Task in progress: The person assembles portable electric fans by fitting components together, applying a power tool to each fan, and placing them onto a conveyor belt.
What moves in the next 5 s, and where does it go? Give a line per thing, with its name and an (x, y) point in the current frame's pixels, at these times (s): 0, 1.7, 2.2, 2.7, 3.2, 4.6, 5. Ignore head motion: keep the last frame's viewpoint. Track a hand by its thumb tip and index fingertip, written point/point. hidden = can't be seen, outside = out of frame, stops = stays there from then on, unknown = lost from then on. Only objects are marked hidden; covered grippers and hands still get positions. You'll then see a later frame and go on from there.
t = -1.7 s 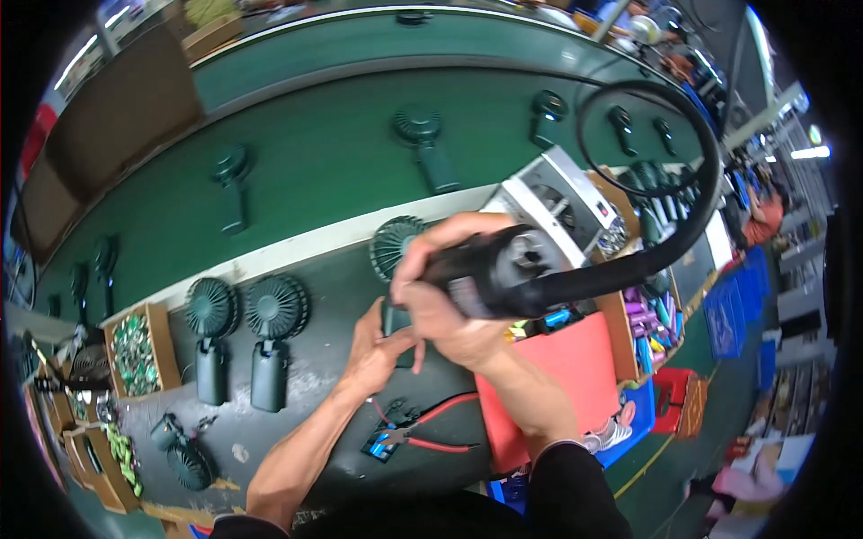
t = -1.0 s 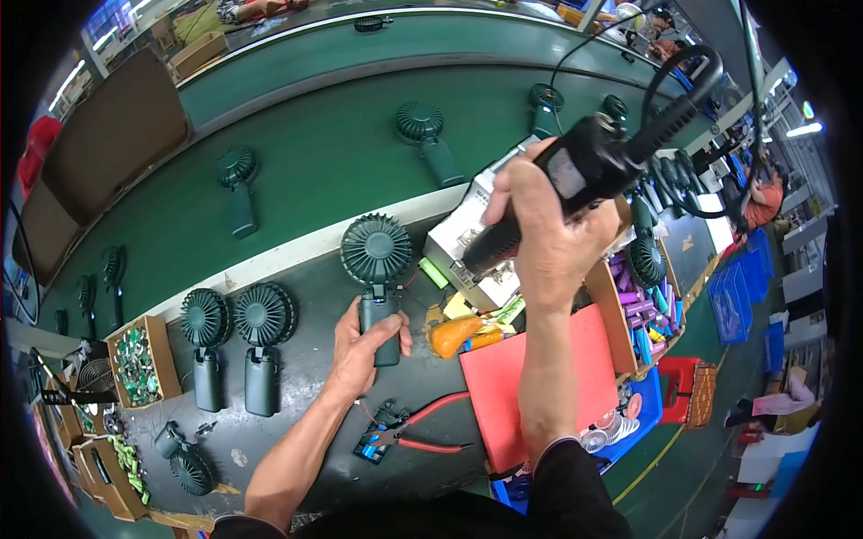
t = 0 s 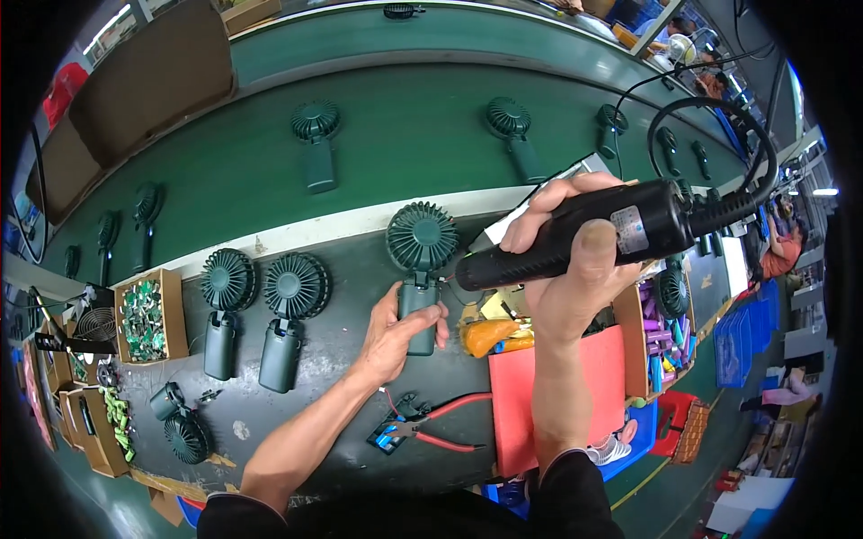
black corded electric screwdriver: (580, 236) (720, 283) (717, 263) (717, 270) (690, 268) (702, 263) (620, 207)
dark green handheld fan: (421, 267) (489, 125) (584, 121) stops
dark green handheld fan: (512, 135) (512, 135) (550, 110) (570, 98) (320, 260) (192, 330) (192, 330)
dark green handheld fan: (316, 140) (316, 140) (316, 140) (316, 140) (316, 140) (498, 120) (476, 278)
left hand: (437, 309)/(431, 296) (455, 165)/(437, 146) (547, 160)/(562, 140) (542, 125)/(566, 119) (332, 310)/(346, 299) (483, 140)/(454, 129) (442, 306)/(428, 280)
right hand: (574, 216)/(584, 178) (726, 275)/(725, 235) (718, 247)/(712, 213) (758, 298)/(728, 226) (741, 279)/(715, 218) (746, 271)/(712, 202) (574, 189)/(600, 173)

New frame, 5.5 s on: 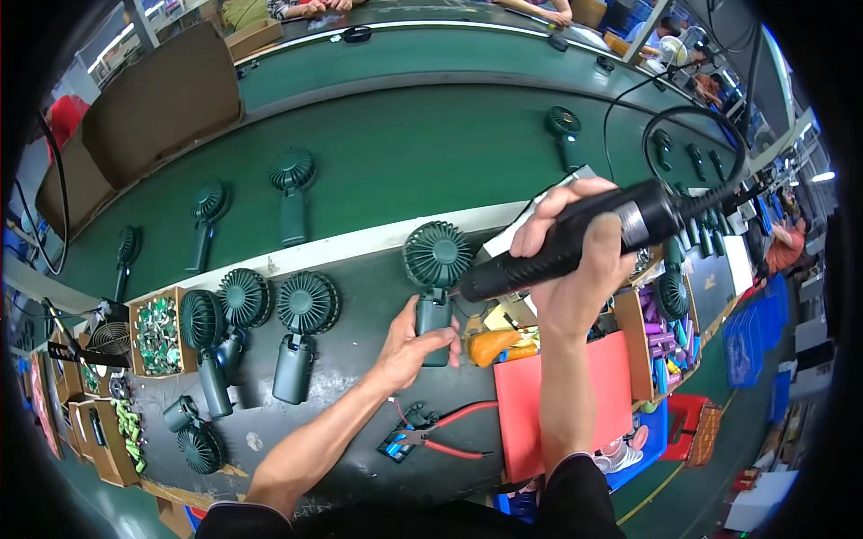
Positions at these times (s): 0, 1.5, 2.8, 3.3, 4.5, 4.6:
black corded electric screwdriver: (577, 240) (548, 259) (487, 275) (615, 216) (523, 251) (522, 253)
dark green handheld fan: (437, 282) (435, 285) (437, 304) (426, 282) (434, 286) (438, 286)
left hand: (451, 333)/(446, 313) (452, 335)/(450, 320) (446, 343)/(448, 316) (441, 328)/(435, 311) (449, 327)/(432, 297) (449, 328)/(432, 297)
right hand: (603, 212)/(578, 181) (564, 251)/(569, 191) (426, 282)/(456, 241) (585, 195)/(593, 189) (503, 235)/(518, 206) (502, 237)/(517, 207)

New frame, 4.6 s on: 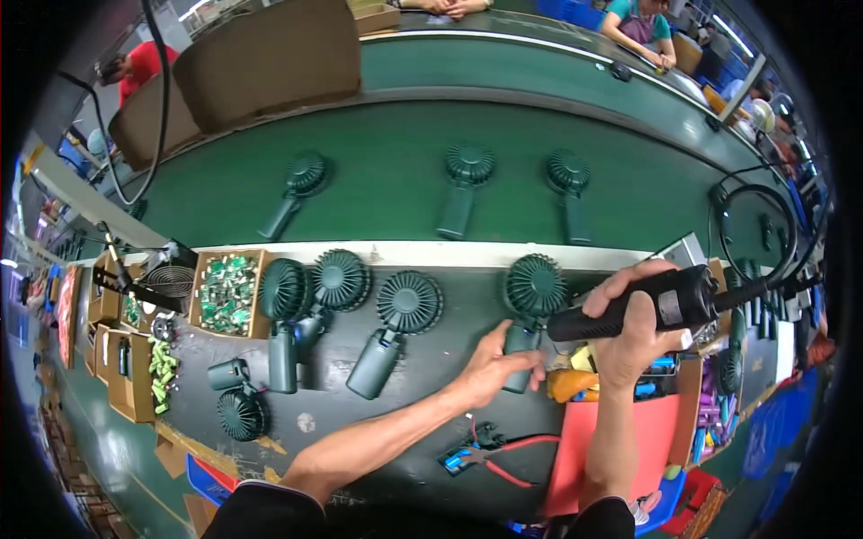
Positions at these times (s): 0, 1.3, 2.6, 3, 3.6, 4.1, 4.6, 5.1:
black corded electric screwdriver: (636, 306) (759, 321) (665, 323) (637, 317) (624, 323) (710, 289) (667, 297) (655, 290)
dark green handheld fan: (531, 313) (683, 204) stops
dark green handheld fan: (569, 189) (605, 189) (558, 313) (548, 309) (560, 312) (571, 314) (552, 309) (542, 304)
left hand: (532, 355)/(516, 320) (585, 213)/(566, 182) (539, 358)/(534, 337) (539, 359)/(532, 336) (527, 349)/(522, 323) (532, 350)/(524, 331) stops
right hand: (625, 287)/(641, 262) (754, 314)/(753, 286) (669, 328)/(675, 263) (602, 303)/(633, 267) (562, 321)/(611, 285) (691, 260)/(699, 252) (645, 277)/(669, 252) (651, 274)/(655, 243)

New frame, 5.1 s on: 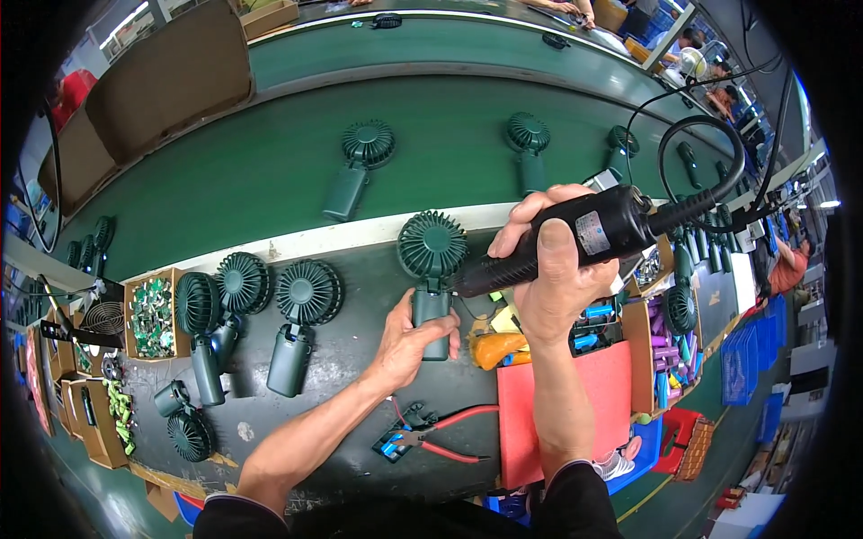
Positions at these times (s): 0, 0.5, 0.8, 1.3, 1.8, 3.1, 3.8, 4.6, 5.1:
black corded electric screwdriver: (564, 240) (535, 252) (665, 278) (716, 290) (704, 282) (625, 219) (565, 280) (529, 284) (644, 246)
dark green handheld fan: (433, 274) (481, 284) (493, 228) (593, 144) stops
dark green handheld fan: (527, 148) (527, 148) (527, 148) (565, 143) (505, 131) (354, 300) stops
dark green handheld fan: (360, 162) (360, 162) (360, 162) (360, 162) (360, 162) (455, 333) (437, 296) (457, 294) (456, 292)
left hand: (454, 322)/(446, 305) (448, 333)/(444, 313) (456, 268)/(447, 242) (580, 182)/(547, 165) (477, 168)/(460, 138) (444, 338)/(420, 303) (463, 340)/(453, 309) (455, 345)/(446, 321) (453, 340)/(444, 299)
right hand: (552, 222)/(559, 188) (460, 258)/(493, 228) (618, 249)/(641, 220) (763, 313)/(746, 249) (748, 291)/(727, 231) (594, 189)/(606, 187) (550, 278)/(573, 214) (452, 278)/(493, 242) (639, 209)/(643, 197)

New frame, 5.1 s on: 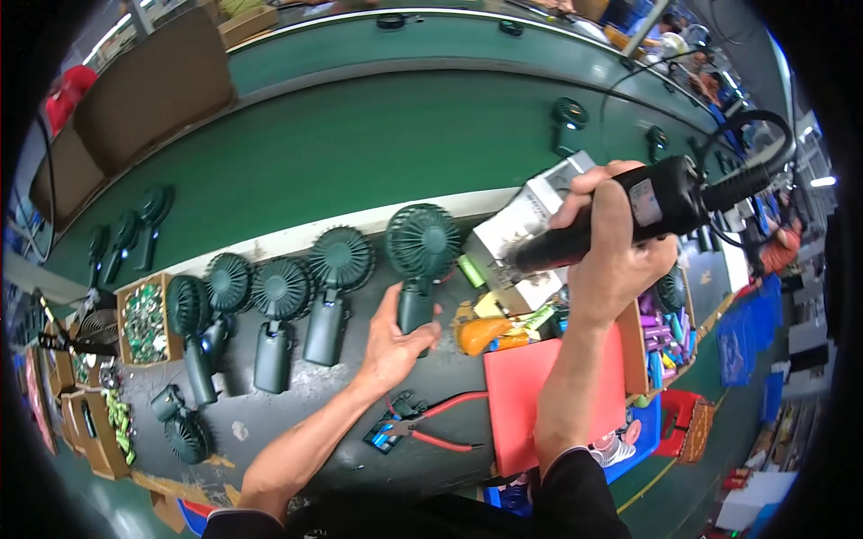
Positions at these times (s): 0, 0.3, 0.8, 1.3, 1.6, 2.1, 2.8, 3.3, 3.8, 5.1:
black corded electric screwdriver: (614, 216) (592, 210) (536, 225) (427, 187) (430, 186) (591, 157) (596, 167) (574, 139) (545, 250) (629, 221)
dark green handheld fan: (334, 286) (334, 286) (334, 286) (334, 286) (337, 286) (341, 285) (346, 285) (370, 302) (417, 270) (439, 263)
dark green handheld fan: (419, 269) (421, 271) (416, 273) (380, 335) (404, 288) hidden hidden hidden (542, 115) (542, 115)
left hand: (434, 328)/(423, 287) (435, 327)/(426, 296) (433, 321)/(425, 302) (402, 319)/(397, 291) (400, 316)/(402, 291) (423, 189)/(416, 170) (330, 332)/(311, 287) (340, 295)/(334, 275) (436, 328)/(431, 298) (422, 312)/(421, 288)
right hand: (604, 179)/(608, 167) (599, 168)/(594, 158) (540, 203)/(535, 167) (388, 217)/(434, 176) (391, 224)/(448, 192) (563, 181)/(605, 147) (557, 166)/(591, 133) (560, 151)/(556, 142) (538, 266)/(542, 179) (531, 213)/(570, 178)

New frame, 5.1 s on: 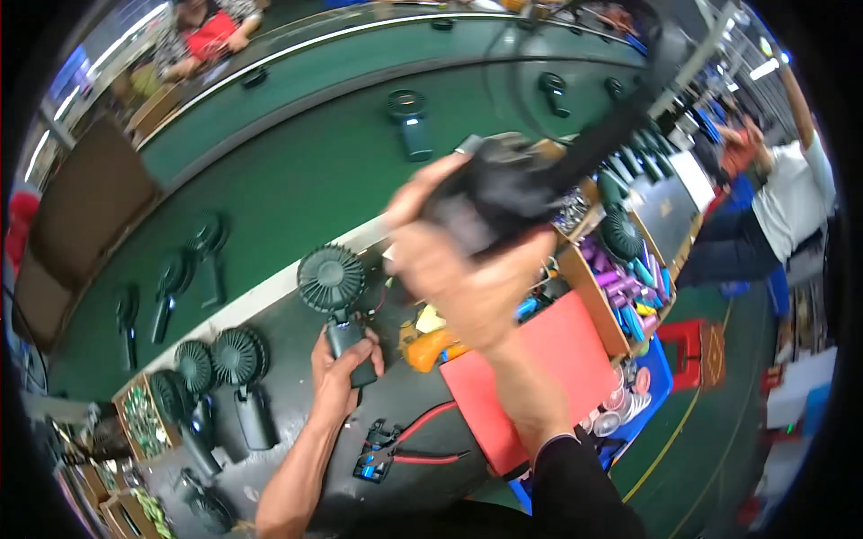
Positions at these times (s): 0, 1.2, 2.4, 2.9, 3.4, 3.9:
black corded electric screwdriver: (479, 205) (376, 245) (368, 231) (401, 215) (464, 191) (423, 234)
dark green handheld fan: (338, 306) (310, 312) (330, 150) (354, 147) stops
dark green handheld fan: (206, 252) (206, 252) (206, 252) (212, 253) (331, 321) (312, 325)
left hand: (358, 347)/(353, 324) (364, 344)/(355, 327) (308, 231)/(304, 221) (285, 212)/(284, 204) (370, 354)/(351, 325) (374, 350)/(365, 335)
right hand: (358, 248)/(390, 191) (347, 244)/(357, 195) (305, 276)/(363, 189) (335, 250)/(396, 193) (385, 205)/(421, 164) (410, 212)/(407, 164)

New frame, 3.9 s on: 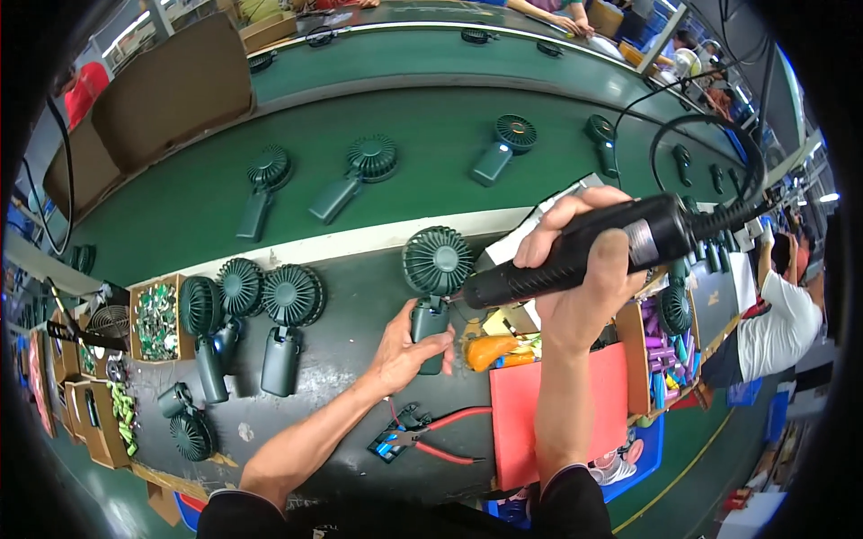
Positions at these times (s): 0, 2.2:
black corded electric screwdriver: (587, 251) (633, 234)

